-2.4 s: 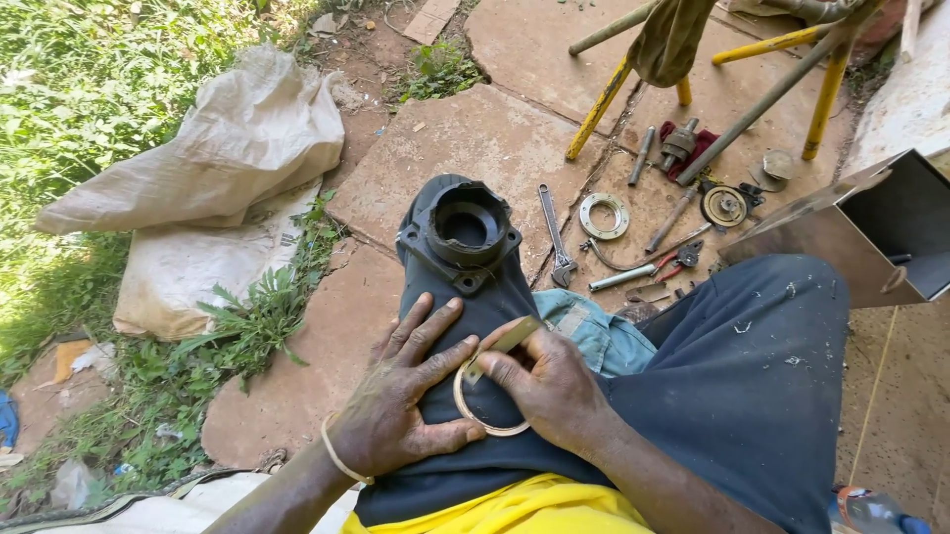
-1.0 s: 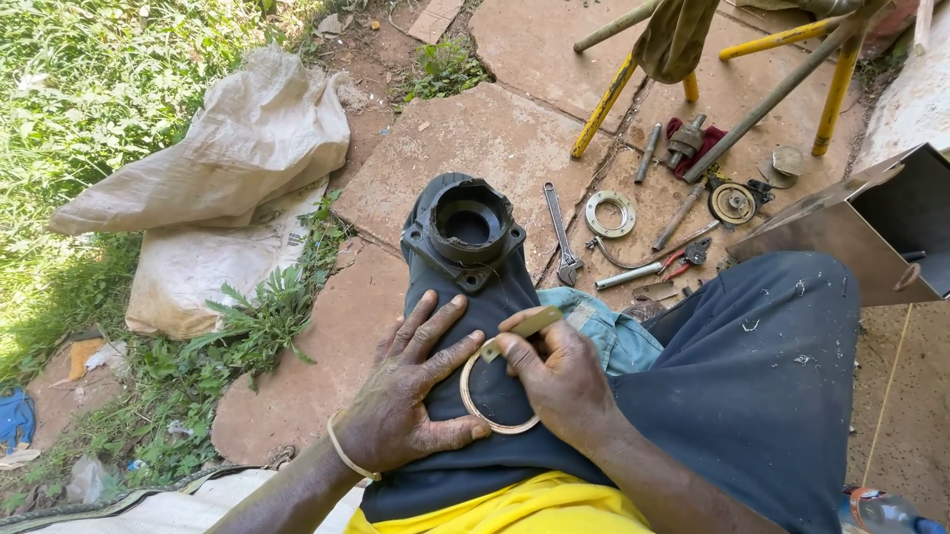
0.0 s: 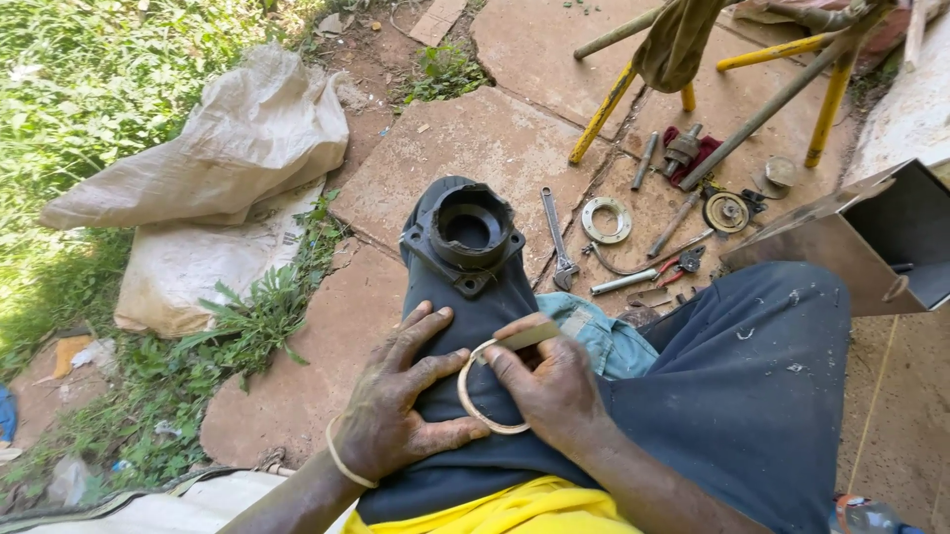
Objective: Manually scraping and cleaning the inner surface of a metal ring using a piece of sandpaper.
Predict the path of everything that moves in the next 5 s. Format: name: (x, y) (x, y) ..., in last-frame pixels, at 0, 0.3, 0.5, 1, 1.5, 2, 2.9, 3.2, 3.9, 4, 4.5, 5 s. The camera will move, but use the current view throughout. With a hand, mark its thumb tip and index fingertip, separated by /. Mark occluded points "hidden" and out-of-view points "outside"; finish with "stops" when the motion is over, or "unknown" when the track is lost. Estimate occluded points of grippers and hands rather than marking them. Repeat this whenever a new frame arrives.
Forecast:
thin copper-colored metal ring: (500, 387) (500, 385) (503, 386) (505, 385) (504, 383) (508, 383) (506, 377) (502, 377) (488, 370) stops
flat olive-brown scraping strip: (520, 340) (521, 337) (529, 334) (534, 331) (520, 338) (540, 328) (554, 321) (552, 321) (539, 334) (537, 336) (528, 320) (531, 322)
left hand: (486, 438)/(469, 358) (483, 436)/(468, 358) (486, 434)/(469, 356) (485, 434)/(471, 359) (486, 432)/(474, 355) (487, 432)/(473, 356) (483, 420)/(466, 352) (473, 408)/(468, 354) (499, 429)/(457, 333) (506, 436)/(454, 339) (511, 440)/(459, 350) (505, 445)/(459, 350)
right hand: (496, 349)/(505, 339) (497, 347)/(503, 336) (495, 349)/(504, 338) (510, 340)/(516, 332) (496, 353)/(501, 345) (508, 343)/(516, 330) (530, 332)/(535, 317) (527, 330)/(532, 317) (517, 347)/(519, 334) (514, 350)/(516, 338) (507, 331)/(512, 322) (504, 334)/(509, 325)

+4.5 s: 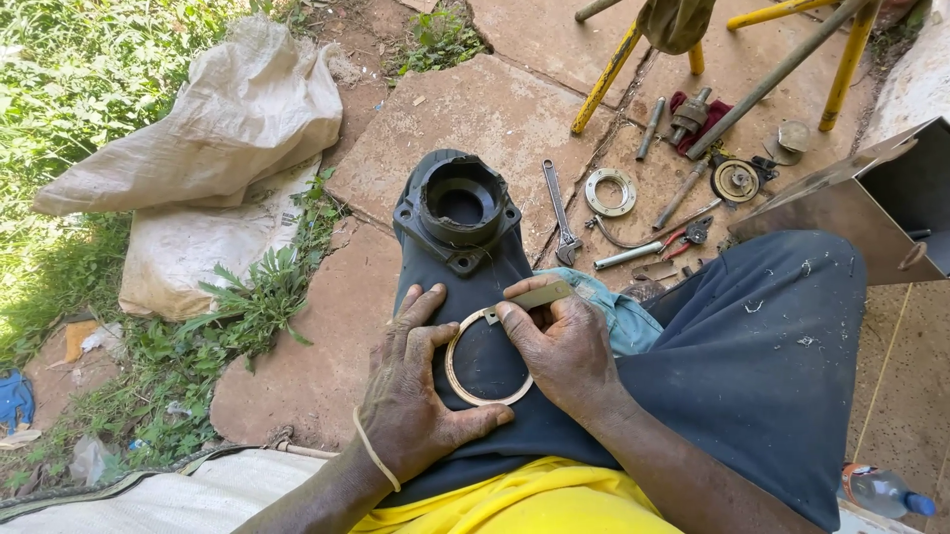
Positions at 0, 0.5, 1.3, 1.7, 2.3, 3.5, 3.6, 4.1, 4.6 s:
flat olive-brown scraping strip: (527, 300) (530, 301) (501, 318) (525, 300) (515, 308) (499, 324) (503, 317) (495, 328) (496, 323)
right hand: (506, 312)/(511, 302) (503, 314)/(507, 305) (485, 326)/(490, 318) (503, 311)/(506, 301) (490, 317)/(495, 308) (482, 332)/(483, 329) (476, 340)/(476, 334) (478, 342)/(480, 337) (483, 333)/(483, 329)

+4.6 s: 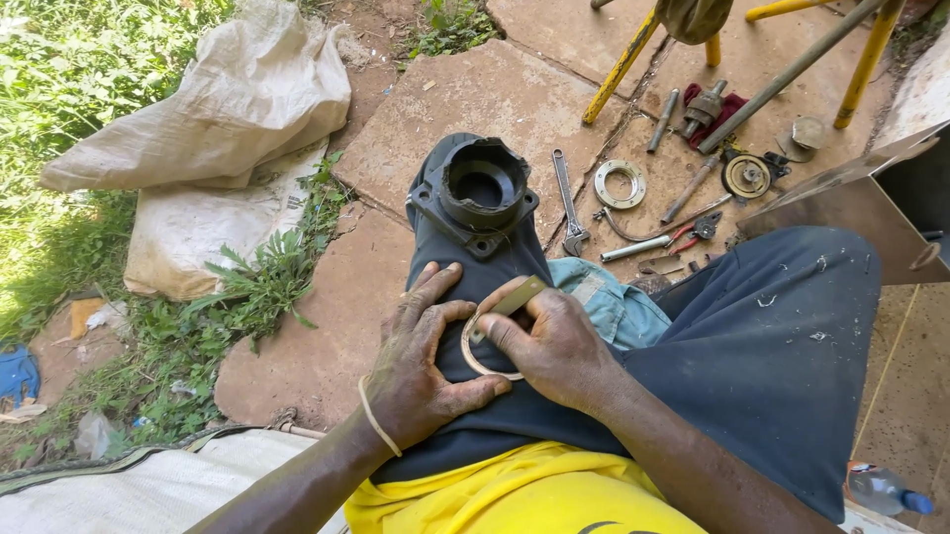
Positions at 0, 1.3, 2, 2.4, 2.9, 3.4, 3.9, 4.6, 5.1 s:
flat olive-brown scraping strip: (506, 307) (564, 288) (530, 284) (531, 284) (523, 291) (532, 286) (522, 294) (519, 297) (531, 287)
left hand: (512, 398)/(477, 318) (475, 367)/(469, 312) (517, 406)/(467, 302) (517, 403)/(468, 311) (517, 402)/(472, 313) (514, 399)/(474, 312) stops
right hand: (493, 316)/(493, 313) (548, 295)/(544, 287) (507, 300)/(509, 287) (507, 297)/(507, 289) (507, 302)/(507, 293) (511, 296)/(510, 288) (500, 308)/(500, 303) (504, 304)/(503, 302) (502, 300)/(502, 296)

